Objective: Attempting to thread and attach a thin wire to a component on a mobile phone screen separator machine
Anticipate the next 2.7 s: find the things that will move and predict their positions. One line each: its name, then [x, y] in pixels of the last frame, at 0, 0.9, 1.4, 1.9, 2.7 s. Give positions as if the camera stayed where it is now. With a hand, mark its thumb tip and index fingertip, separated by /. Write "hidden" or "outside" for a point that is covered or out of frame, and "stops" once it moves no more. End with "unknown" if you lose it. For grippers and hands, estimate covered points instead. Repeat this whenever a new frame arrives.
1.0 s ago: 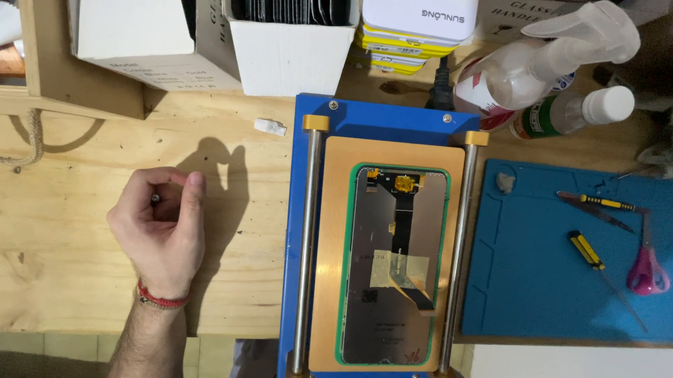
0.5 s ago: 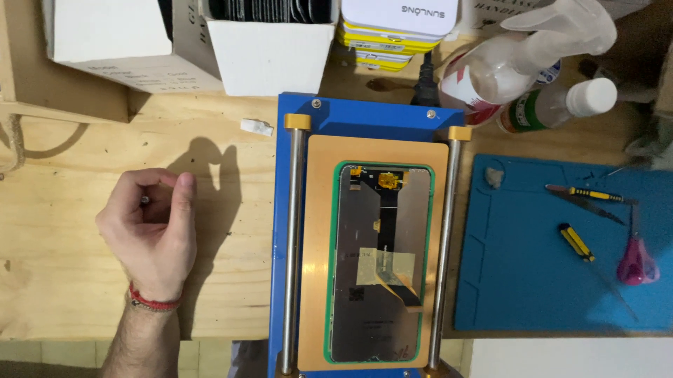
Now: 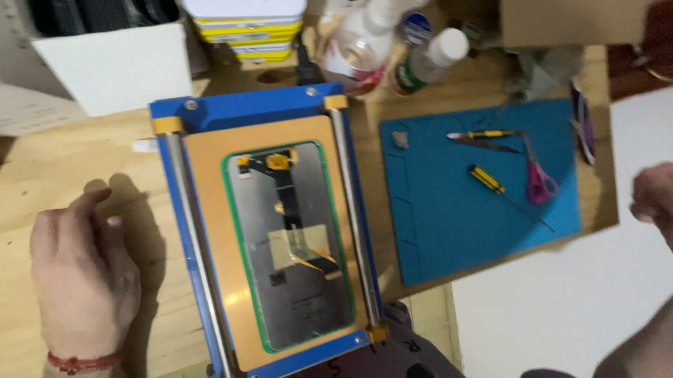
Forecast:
small metal rod (wire handle): [30, 261] [28, 302] hidden hidden hidden
left hand: [107, 221]/[101, 190] [77, 240]/[40, 205] unknown
right hand: [638, 211]/[666, 204] outside unknown

